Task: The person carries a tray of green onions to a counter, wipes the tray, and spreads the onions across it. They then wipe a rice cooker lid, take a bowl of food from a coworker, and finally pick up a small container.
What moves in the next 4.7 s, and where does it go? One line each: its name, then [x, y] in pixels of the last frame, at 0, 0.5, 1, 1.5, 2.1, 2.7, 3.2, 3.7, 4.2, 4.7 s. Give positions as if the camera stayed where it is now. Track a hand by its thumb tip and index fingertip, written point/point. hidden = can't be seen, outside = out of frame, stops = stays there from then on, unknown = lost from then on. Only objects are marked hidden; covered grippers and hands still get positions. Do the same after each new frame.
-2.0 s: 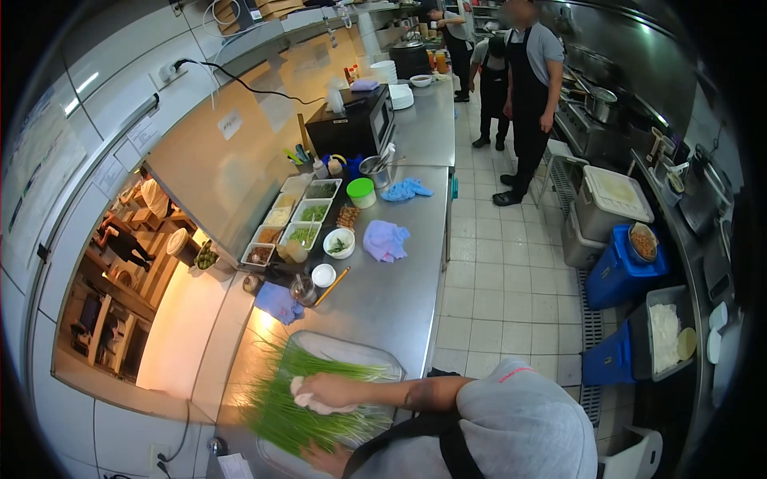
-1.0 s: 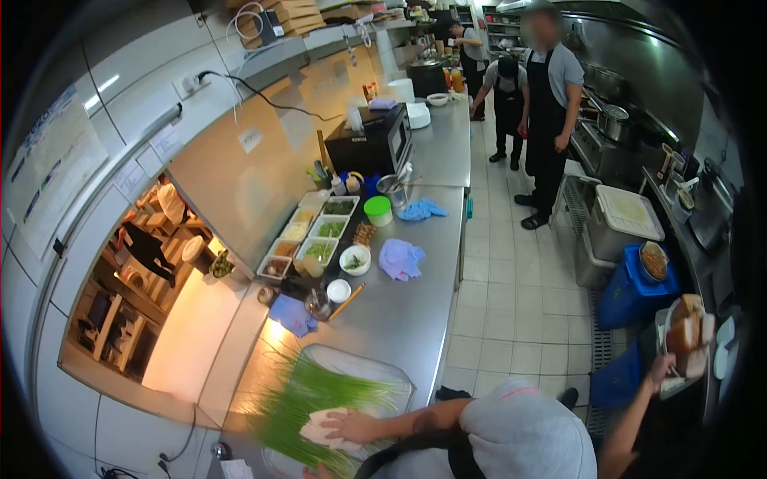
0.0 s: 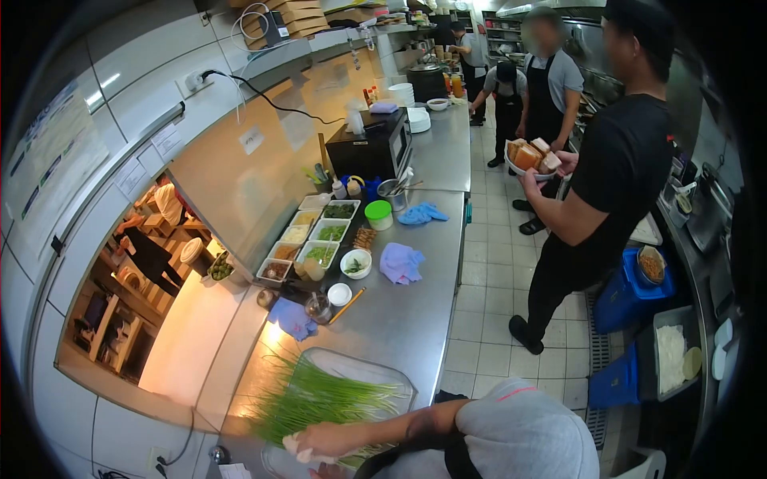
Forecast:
beige cloth: [304, 449] [324, 457] [336, 428] [339, 439] [310, 465] [319, 470] [346, 476] [346, 474] [347, 470] [320, 413]
left hand: [323, 461]/[309, 467] [314, 472]/outside [313, 463]/[300, 470] [317, 468]/[304, 475] [316, 469]/[303, 476] [314, 470]/[300, 477] [317, 477]/outside [318, 476]/outside [303, 475]/outside [325, 444]/[298, 447]
right hand: [318, 456]/[304, 454] [347, 473]/[331, 474] [352, 446]/[335, 444] [353, 455]/[338, 451] [319, 475]/[309, 473] outside outside outside [350, 470]/[340, 468] [334, 424]/[312, 414]

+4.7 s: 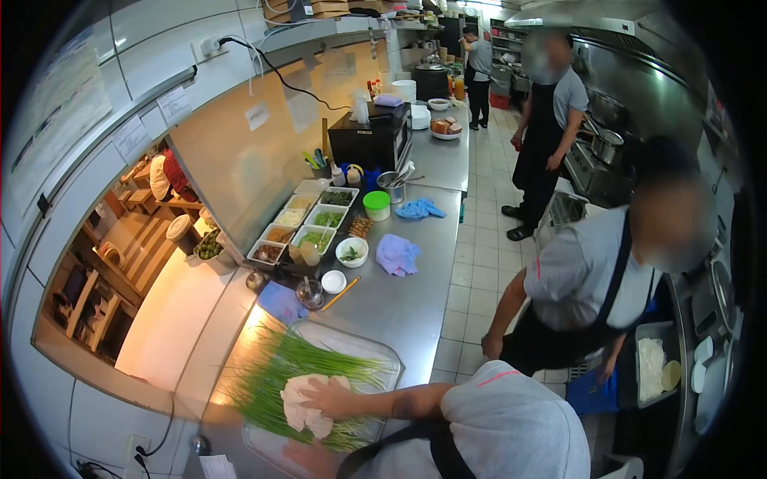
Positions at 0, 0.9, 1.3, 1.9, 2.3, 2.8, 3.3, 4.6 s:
beige cloth: [309, 404] [319, 400] [319, 401] [398, 318] stops
bunch of green onions: [302, 388] [302, 388] [302, 388] [302, 388] [304, 400] [302, 398] [302, 413] [292, 417]
left hand: [314, 437]/[286, 439] [323, 440]/[297, 431] [312, 443]/[289, 439] [308, 444]/[291, 449] [304, 442]/[299, 443] [303, 438]/[301, 434] [308, 418]/[301, 413] [302, 430]/[296, 429]
right hand: [326, 416]/[303, 405] [331, 413]/[308, 399] [327, 402]/[310, 392] [393, 333]/[381, 318] [338, 387]/[328, 363] [334, 384]/[333, 357] [316, 422]/[304, 402] [314, 426]/[300, 401]

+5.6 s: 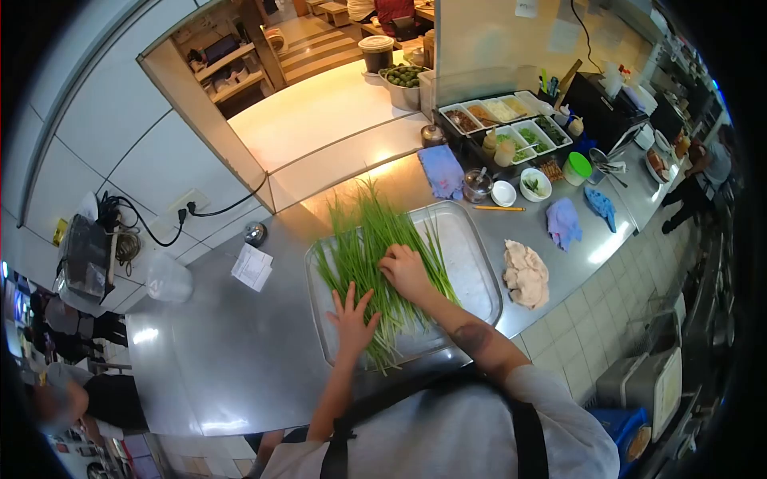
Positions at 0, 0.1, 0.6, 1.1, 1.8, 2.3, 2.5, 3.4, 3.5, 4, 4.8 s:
beige cloth: [526, 274] [526, 274] [526, 274] [526, 274] [526, 274] [526, 274] [527, 270] [391, 243] [406, 227] [446, 305] [378, 244]
bunch of green onions: [376, 269] [375, 267] [375, 267] [375, 267] [393, 273] [386, 274] [375, 273] [340, 283] [339, 280] [372, 274] [397, 280]
left hand: [380, 316]/[371, 294] [380, 315]/[370, 293] [379, 315]/[369, 294] [380, 315]/[370, 293] [436, 324]/[427, 298] [458, 299]/[450, 286] [433, 309]/[420, 299] [406, 315]/[387, 294] [406, 315]/[386, 293] [428, 330]/[416, 303] [440, 307]/[397, 289]
right hand: [387, 276]/[385, 266] [379, 271]/[376, 261] [376, 264]/[375, 259] [393, 229]/[395, 228] [601, 403]/[606, 403] [548, 304]/[560, 282] [518, 285]/[519, 268] [393, 256]/[384, 238] [401, 240]/[397, 221] [453, 306]/[444, 293] [390, 242]/[382, 236]

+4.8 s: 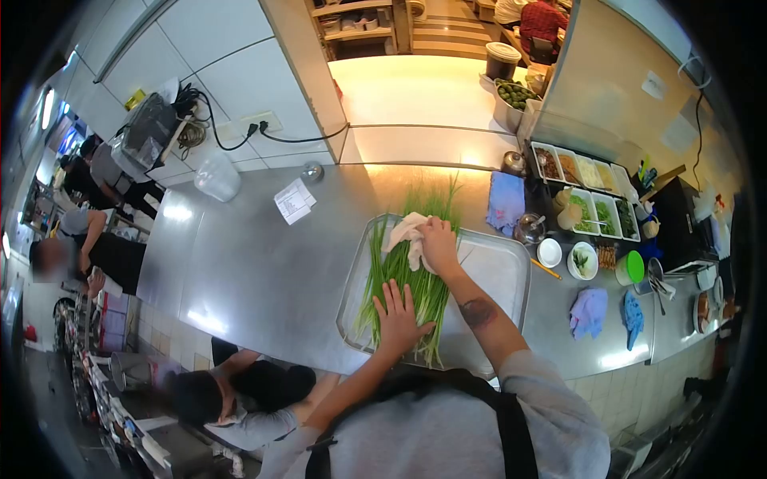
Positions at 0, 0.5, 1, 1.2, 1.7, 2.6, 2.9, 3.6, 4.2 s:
beige cloth: [411, 237] [381, 274] [403, 245] [425, 268] [438, 277] [458, 348] [562, 343] stops
bunch of green onions: [410, 278] [424, 269] [418, 277] [418, 270] [420, 280] [424, 275] [424, 275] [446, 271] [455, 280]
left hand: [432, 322]/[404, 285] [387, 315]/[370, 302] [390, 311]/[365, 293] [397, 303]/[375, 284] [383, 300]/[390, 292] [386, 287]/[396, 290] [393, 286]/[390, 285] [406, 281]/[406, 268] [438, 296]/[434, 279]
right hand: [423, 241]/[418, 232] [376, 289]/[370, 273] [399, 236]/[395, 223] [422, 275]/[422, 256] [431, 288]/[426, 271] [471, 347]/[459, 327] [539, 333]/[552, 314] [481, 301]/[481, 286] [452, 310]/[472, 289]

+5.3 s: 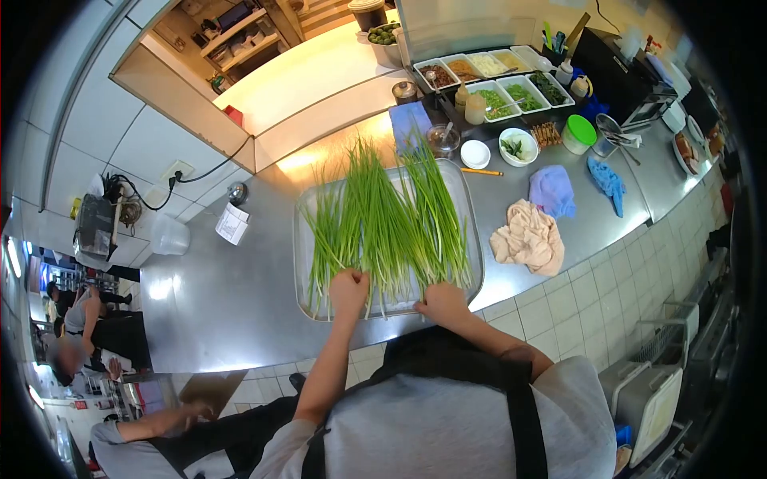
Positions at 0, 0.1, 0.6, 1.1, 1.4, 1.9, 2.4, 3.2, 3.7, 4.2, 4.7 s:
single green onion stalk: hidden hidden hidden [311, 301] [238, 306] hidden hidden hidden hidden hidden hidden
left hand: [368, 275]/[358, 281] [366, 274]/[358, 280] [384, 313]/[373, 317] [289, 354]/[285, 361] [237, 392]/[231, 391] [347, 298]/[338, 296] [388, 316]/[379, 318] [360, 256]/[348, 242] [391, 264]/[386, 242] unknown
right hand: [418, 305]/[431, 302] [420, 308]/[432, 306] [507, 317]/[529, 319] [432, 269]/[443, 268] [455, 236]/[462, 236] [461, 236]/[466, 237] [459, 232]/[466, 233] [449, 275]/[457, 273] [398, 226]/[401, 225] [391, 220]/[397, 220] [419, 197]/[421, 201]

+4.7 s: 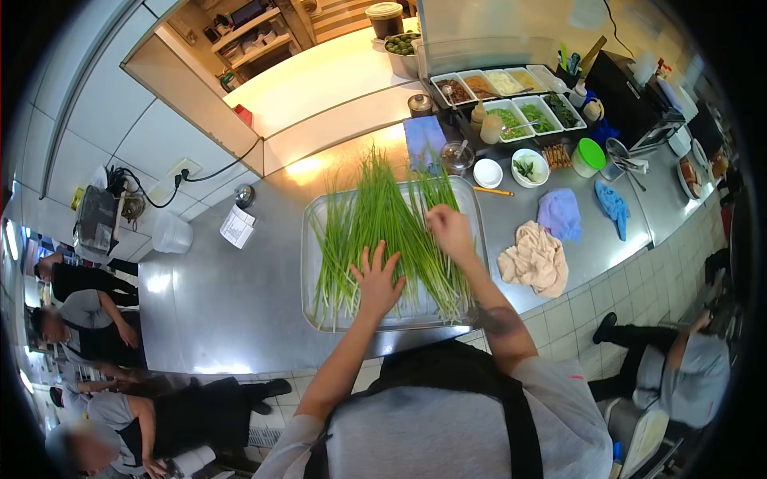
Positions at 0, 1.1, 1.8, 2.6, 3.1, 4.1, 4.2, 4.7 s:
beige cloth: [533, 259] [533, 259] [533, 259] [531, 260] [488, 289] [473, 311] [485, 319] [576, 301]
bunch of green onions: [388, 239] [388, 239] [358, 259] [351, 244] [364, 245] [356, 244] stops
rectangular metal tray: [394, 256] [394, 256] [362, 273] [358, 253] stops
left hand: [403, 279]/[398, 256] [373, 274]/[360, 250] [284, 322]/[276, 309] [327, 286]/[298, 274] [362, 277]/[334, 257] [428, 262]/[421, 233] [459, 248]/[461, 224] [506, 209]/[508, 204]
right hand: [433, 215]/[434, 219] [434, 277]/[439, 243] [447, 245]/[455, 233] [521, 260]/[542, 234] [486, 315]/[484, 294] [483, 333]/[478, 318] [507, 335]/[504, 321] [595, 317]/[597, 313]

